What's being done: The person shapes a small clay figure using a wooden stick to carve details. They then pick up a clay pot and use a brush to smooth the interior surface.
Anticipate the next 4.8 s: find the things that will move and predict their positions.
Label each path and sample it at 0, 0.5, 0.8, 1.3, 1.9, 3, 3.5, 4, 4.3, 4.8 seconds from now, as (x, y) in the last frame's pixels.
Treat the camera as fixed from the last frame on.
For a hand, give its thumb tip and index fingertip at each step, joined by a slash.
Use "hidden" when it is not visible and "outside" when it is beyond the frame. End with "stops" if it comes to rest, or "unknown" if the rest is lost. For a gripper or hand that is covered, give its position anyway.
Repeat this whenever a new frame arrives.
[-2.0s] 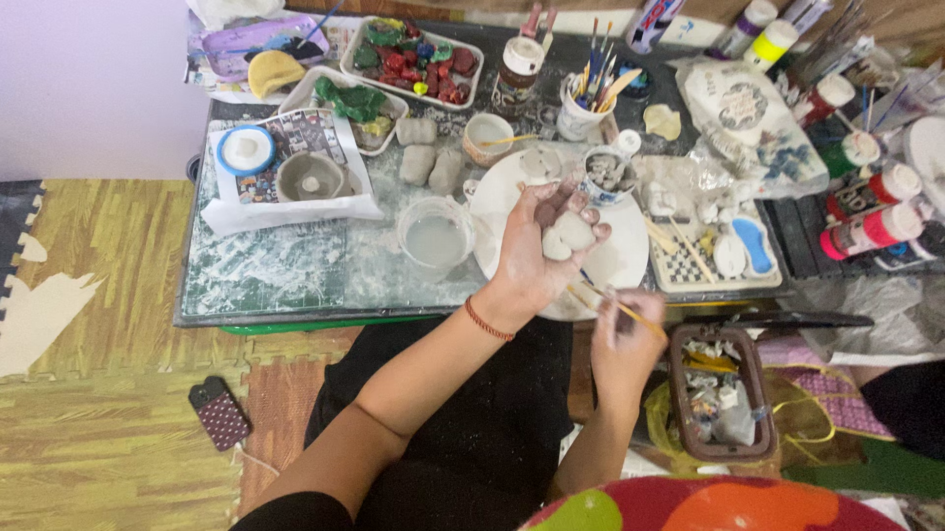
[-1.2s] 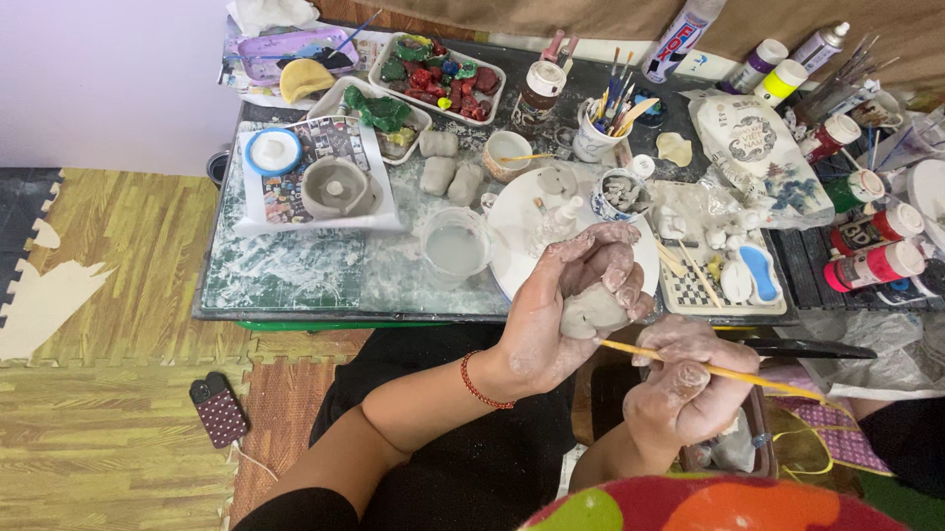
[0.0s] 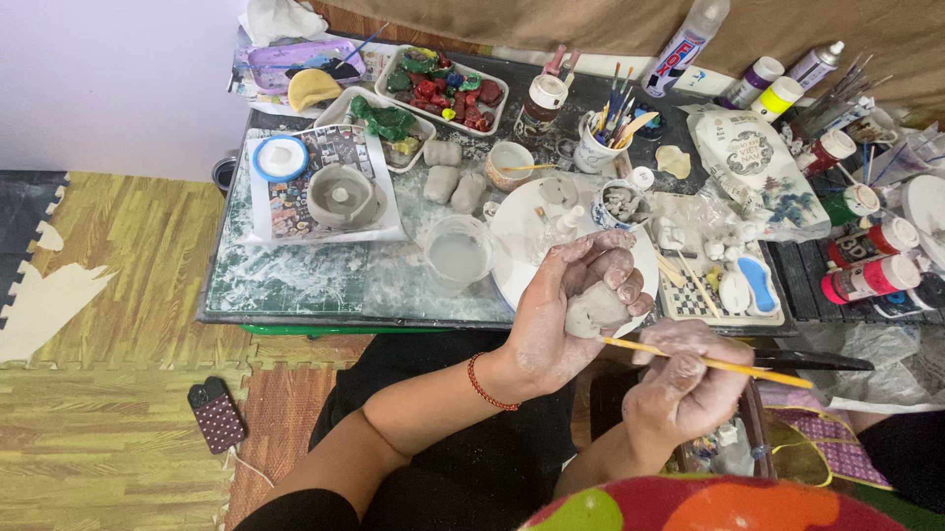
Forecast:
small gray clay figure: (595, 311) (597, 309) (599, 309) (601, 312) (596, 304) (605, 298) (612, 307) (647, 294) (633, 298) (616, 301)
yellow wooden sculpting stick: (706, 361) (701, 359) (703, 355) (715, 368) (686, 344) (677, 344) (680, 354) (688, 355) (667, 355) (742, 394)
left hand: (581, 242)/(622, 246) (581, 237)/(617, 246) (583, 238)/(622, 248) (587, 238)/(622, 250) (583, 236)/(614, 246) (555, 225)/(618, 230) (556, 225)/(627, 215) (642, 273)/(659, 267) (632, 277)/(649, 279) (639, 265)/(691, 275)
right hand: (685, 360)/(690, 345) (686, 356)/(699, 347) (692, 354)/(700, 341) (699, 357)/(714, 340) (688, 344)/(693, 337) (584, 343)/(666, 334) (584, 336)/(663, 350) (605, 323)/(667, 352) (601, 330)/(651, 348) (713, 399)/(750, 388)

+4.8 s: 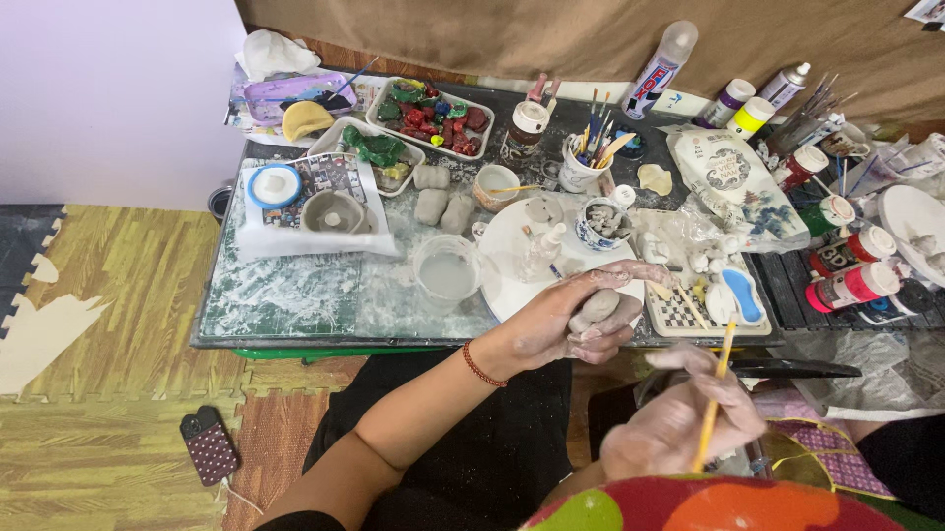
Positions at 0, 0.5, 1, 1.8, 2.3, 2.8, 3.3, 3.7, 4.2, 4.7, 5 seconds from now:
small gray clay figure: (595, 311) (585, 316) (589, 319) (605, 335) (600, 330) (608, 345) (580, 297) (568, 299) (570, 313) (567, 317) (564, 308)
yellow wooden sculpting stick: (715, 394) (721, 398) (724, 392) (732, 387) (728, 397) (730, 398) (675, 394) (632, 395) (628, 383) (626, 395) (638, 409)
left hand: (614, 275)/(663, 284) (620, 288)/(688, 303) (626, 288)/(691, 304) (633, 300)/(683, 304) (625, 294)/(686, 304) (633, 312)/(674, 309) (597, 256)/(626, 291) (590, 258)/(575, 294) (599, 280)/(581, 315) (594, 282)/(564, 323) (582, 256)/(560, 304)
right hand: (686, 400)/(723, 388) (737, 401)/(728, 394) (738, 388)/(733, 397) (742, 379)/(739, 388) (741, 390)/(734, 401) (743, 390)/(739, 400) (697, 394)/(699, 389) (638, 404)/(665, 402) (630, 385)/(656, 381) (636, 388)/(655, 390) (656, 406)/(670, 409)

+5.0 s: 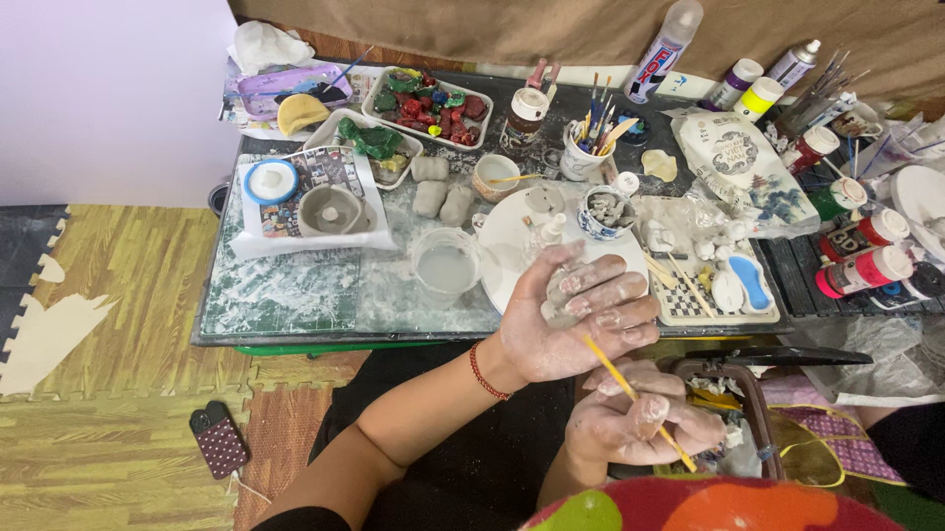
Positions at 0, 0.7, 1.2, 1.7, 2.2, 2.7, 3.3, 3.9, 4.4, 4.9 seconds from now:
small gray clay figure: (561, 299) (588, 306) (586, 314) (636, 288) (635, 296) (632, 305) (628, 310) (643, 307) stops
yellow wooden sculpting stick: (639, 401) (677, 343) (675, 342) (722, 342) (717, 349) (719, 370) (757, 421) (703, 386) (662, 392) (665, 389)
left hand: (579, 245)/(557, 295) (593, 259)/(639, 296) (593, 268)/(646, 281) (626, 308)/(653, 255) (631, 322)/(644, 253) (653, 339)/(671, 276) (621, 308)/(651, 294) (612, 285)/(656, 283) (610, 301)/(652, 288) (604, 300)/(654, 282)
right hand: (658, 399)/(672, 401) (579, 337)/(643, 350) (561, 341)/(633, 354) (606, 307)/(682, 342) (604, 321)/(685, 347) (618, 329)/(680, 368) (782, 455)/(766, 408) (707, 393)/(728, 384) (662, 395)/(693, 392) (672, 396)/(695, 399)

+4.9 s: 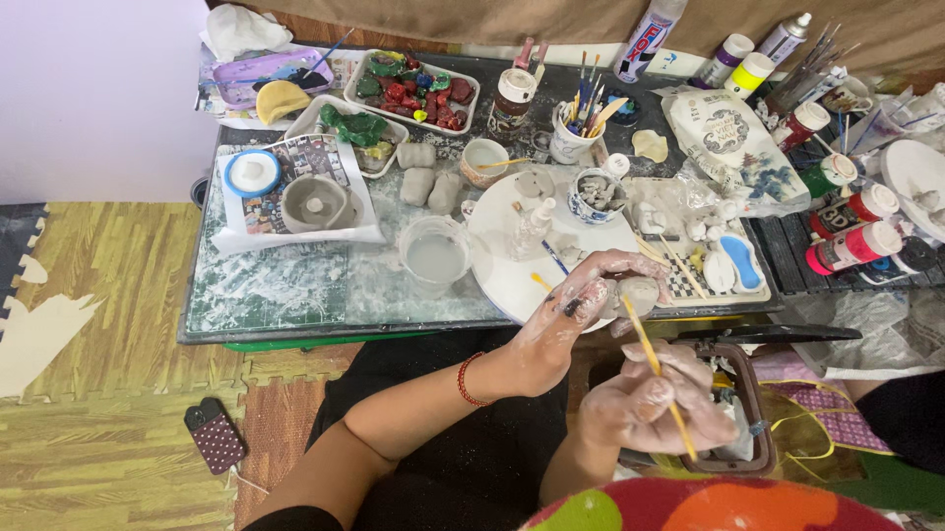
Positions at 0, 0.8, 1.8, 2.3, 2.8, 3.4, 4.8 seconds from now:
yellow wooden sculpting stick: (660, 378) (667, 380) (688, 369) (699, 370) stops
left hand: (597, 291)/(648, 270) (592, 282)/(640, 269) (609, 289)/(656, 284) (623, 284)/(661, 284) (613, 280)/(659, 277) (604, 289)/(657, 274) (608, 281)/(653, 276)
right hand: (667, 385)/(690, 386) (676, 384)/(694, 382) (691, 362)/(716, 361) (704, 357)/(721, 366) (708, 361)/(730, 366) (707, 360)/(732, 367) (700, 365)/(725, 367)

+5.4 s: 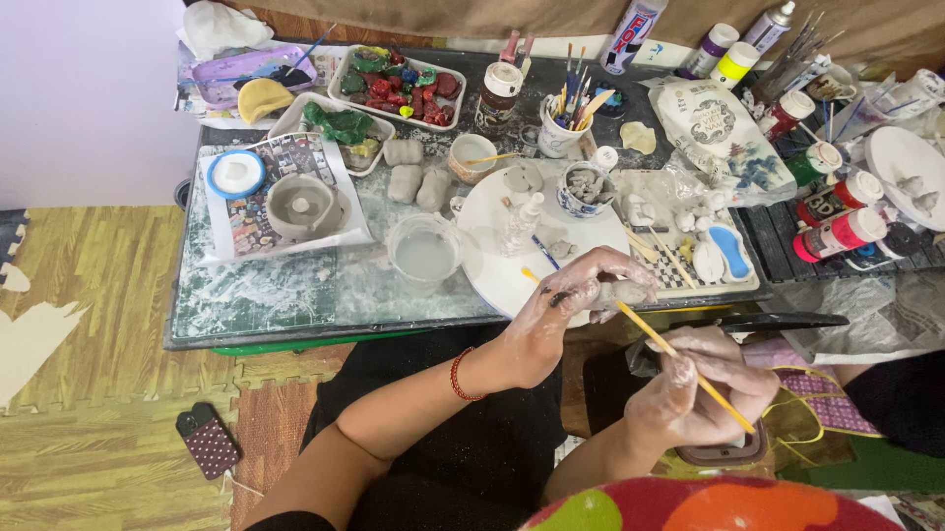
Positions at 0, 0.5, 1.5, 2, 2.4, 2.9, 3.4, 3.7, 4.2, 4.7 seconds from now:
yellow wooden sculpting stick: (684, 367) (655, 372) (664, 374) (671, 384) (667, 378) (661, 378) stops
left hand: (588, 285)/(640, 282) (611, 323)/(634, 280) (612, 332)/(634, 289) (613, 327)/(632, 283) (614, 337)/(632, 288) (614, 336)/(634, 284) (617, 330)/(625, 282) (620, 332)/(629, 283) (620, 332)/(631, 284) (612, 327)/(623, 281)
right hand: (687, 358)/(711, 365) (649, 375)/(686, 380) (669, 381)/(690, 370) (677, 389)/(704, 386) (672, 375)/(699, 377) (664, 378)/(693, 377) (639, 379)/(673, 379) (651, 391)/(682, 383) (656, 386)/(681, 377) (650, 378)/(675, 371)

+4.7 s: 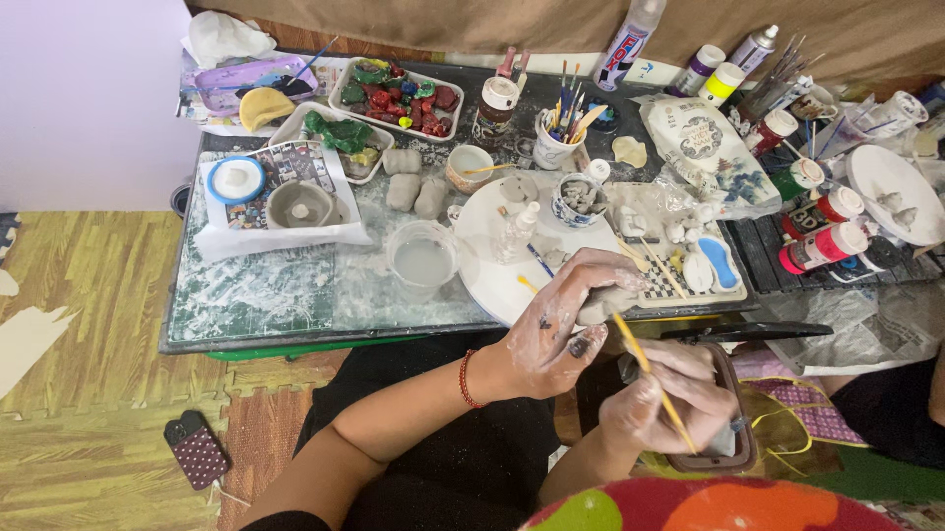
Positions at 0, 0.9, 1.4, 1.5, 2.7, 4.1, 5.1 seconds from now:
small gray clay figure: (604, 304) (590, 266) (579, 283) (584, 296) (565, 372) (566, 369) (577, 375)
yellow wooden sculpting stick: (653, 382) (686, 370) (669, 344) (659, 331) (633, 378) (639, 409) (653, 410)
left hand: (611, 330)/(622, 285) (561, 263)/(609, 213) (537, 284)/(579, 233) (543, 300)/(582, 241) (544, 352)/(582, 359) (536, 357)/(588, 357) (569, 389)/(579, 347)
right hand: (648, 380)/(672, 374) (690, 374)/(694, 365) (574, 332)/(641, 351) (558, 326)/(638, 340) (544, 396)/(614, 387) (544, 379)/(607, 405) (570, 388)/(622, 413)

